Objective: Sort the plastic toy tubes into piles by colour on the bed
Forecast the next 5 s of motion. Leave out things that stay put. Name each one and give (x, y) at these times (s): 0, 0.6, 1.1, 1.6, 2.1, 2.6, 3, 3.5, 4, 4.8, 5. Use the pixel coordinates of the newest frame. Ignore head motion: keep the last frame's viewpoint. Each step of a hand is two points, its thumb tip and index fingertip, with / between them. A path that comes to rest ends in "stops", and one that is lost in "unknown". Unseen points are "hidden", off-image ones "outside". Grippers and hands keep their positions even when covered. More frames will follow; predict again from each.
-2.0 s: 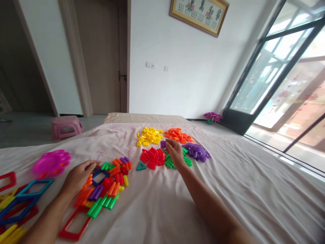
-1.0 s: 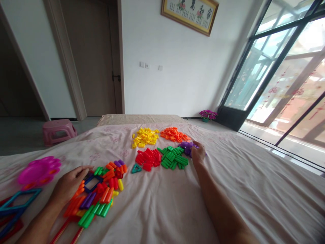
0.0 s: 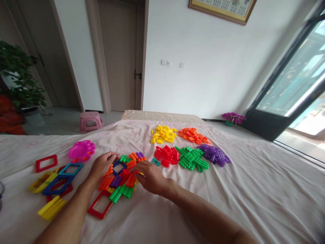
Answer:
green triple tube block: (117, 194) (117, 194) (115, 204) (113, 190) (139, 158) (177, 143) hidden hidden hidden hidden hidden
right hand: (136, 174)/(129, 174) (116, 182)/(112, 181) (116, 207)/(108, 204) (113, 199)/(110, 187) (140, 156)/(138, 161) (179, 142)/(177, 138) (186, 148)/(182, 145) (165, 154)/(159, 153) (141, 172)/(133, 165) (135, 163)/(130, 157) (134, 163)/(131, 157)

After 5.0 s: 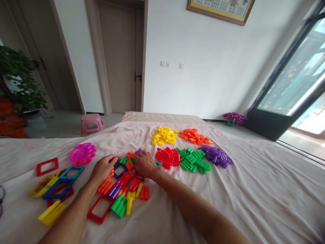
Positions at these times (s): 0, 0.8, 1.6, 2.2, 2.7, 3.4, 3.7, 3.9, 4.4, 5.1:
small green tube block: (134, 161) (175, 151) (188, 157) hidden hidden hidden hidden hidden hidden hidden
green double tube block: (123, 160) (123, 160) (123, 160) (123, 160) (123, 162) (167, 156) (190, 160) (196, 163) (185, 166) (132, 186)
right hand: (135, 166)/(132, 160) (178, 156)/(174, 146) (187, 155)/(181, 151) (135, 174)/(130, 170) (126, 163)/(122, 160) (165, 161)/(165, 156) (190, 164)/(189, 157) (196, 166)/(193, 159) (181, 166)/(178, 163) (141, 187)/(135, 185)

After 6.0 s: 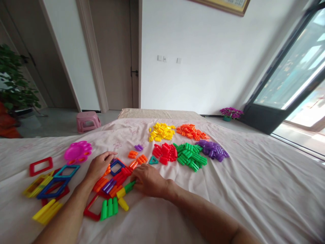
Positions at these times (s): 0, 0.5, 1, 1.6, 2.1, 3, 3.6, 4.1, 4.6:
green double tube block: (129, 186) (163, 146) (149, 157) (160, 150) hidden hidden hidden hidden hidden
yellow double tube block: (121, 193) (156, 146) (141, 157) (131, 153) (124, 153) (137, 153) hidden hidden hidden
slim yellow tube: (139, 184) (139, 184) (139, 184) (139, 184) (139, 184) (139, 184) (139, 184) (140, 181) (156, 138)
left hand: (113, 155)/(116, 154) (114, 155)/(116, 154) (129, 156)/(131, 152) (128, 154)/(129, 153) (121, 154)/(121, 153) (124, 152)/(127, 152) (104, 153)/(107, 154) stops
right hand: (136, 186)/(133, 182) (164, 147)/(164, 146) (151, 158)/(151, 156) (163, 150)/(162, 149) unknown

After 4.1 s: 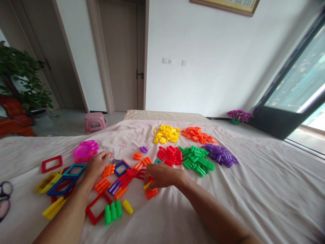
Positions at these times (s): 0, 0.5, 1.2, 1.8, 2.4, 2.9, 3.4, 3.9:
slim yellow tube: (147, 185) (162, 142) hidden hidden hidden hidden hidden hidden
thick yellow tube: (127, 207) (127, 207) (127, 207) (152, 146) hidden hidden hidden hidden
orange tube block: (147, 161) (147, 161) (147, 161) (147, 161) (145, 161) (161, 146) (195, 129) hidden
right hand: (147, 189)/(144, 186) (160, 147)/(158, 143) (125, 207)/(126, 194) (153, 154)/(148, 149) (145, 165)/(142, 161) (160, 149)/(158, 145) (194, 131)/(195, 126) (153, 153)/(148, 151)

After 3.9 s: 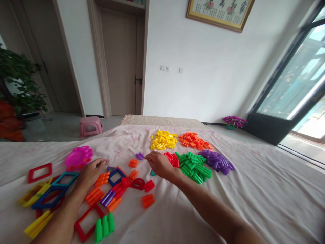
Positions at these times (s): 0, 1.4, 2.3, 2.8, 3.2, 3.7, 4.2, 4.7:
orange double tube block: (133, 175) (133, 175) (145, 166) (186, 138) hidden hidden hidden hidden
red double tube block: (149, 186) (149, 186) (149, 186) (149, 186) (149, 186) (154, 175) (157, 167) hidden
teal triangle tile: (155, 171) (155, 171) (155, 171) (155, 171) (155, 171) (155, 171) (155, 171) (149, 170)
right hand: (150, 160)/(145, 158) (178, 143)/(175, 140) (146, 168)/(143, 167) (185, 139)/(183, 135) (152, 181)/(148, 177) (154, 178)/(154, 175) (156, 174)/(154, 174) (151, 174)/(151, 172)

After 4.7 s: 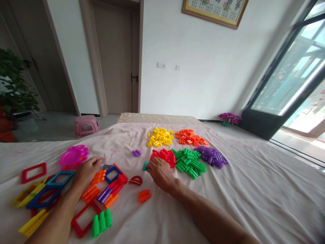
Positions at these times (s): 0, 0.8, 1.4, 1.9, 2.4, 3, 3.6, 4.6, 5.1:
orange triple tube block: (145, 196) (147, 186) (188, 134) hidden hidden hidden hidden hidden hidden
teal triangle tile: (145, 166) (130, 169) stops
red triple tube block: (123, 179) (123, 179) (123, 179) (123, 179) (117, 187) (127, 171) (132, 165) (140, 160) (150, 155)
purple double tube block: (105, 195) (105, 195) (105, 195) (105, 195) (105, 192) (117, 172) (116, 166) stops
small orange double tube block: (112, 200) (112, 200) (112, 200) (112, 200) (106, 202) (118, 179) (125, 172) (132, 166) (125, 176)
small yellow tube block: hidden hidden hidden hidden hidden (118, 166) (123, 163) (123, 164) (126, 163)
left hand: (102, 161)/(104, 160) (102, 160)/(104, 160) (102, 161)/(104, 160) (101, 160)/(104, 160) (102, 160)/(105, 160) (106, 157)/(110, 157) (124, 169)/(127, 160) (127, 165)/(129, 158) (126, 166)/(127, 164)
right hand: (147, 170)/(148, 169) (145, 192)/(145, 185) (187, 136)/(186, 132) (135, 178)/(130, 176) (116, 197)/(118, 184) (131, 176)/(129, 168) (135, 169)/(131, 161) (142, 158)/(140, 156) (153, 153)/(150, 152)

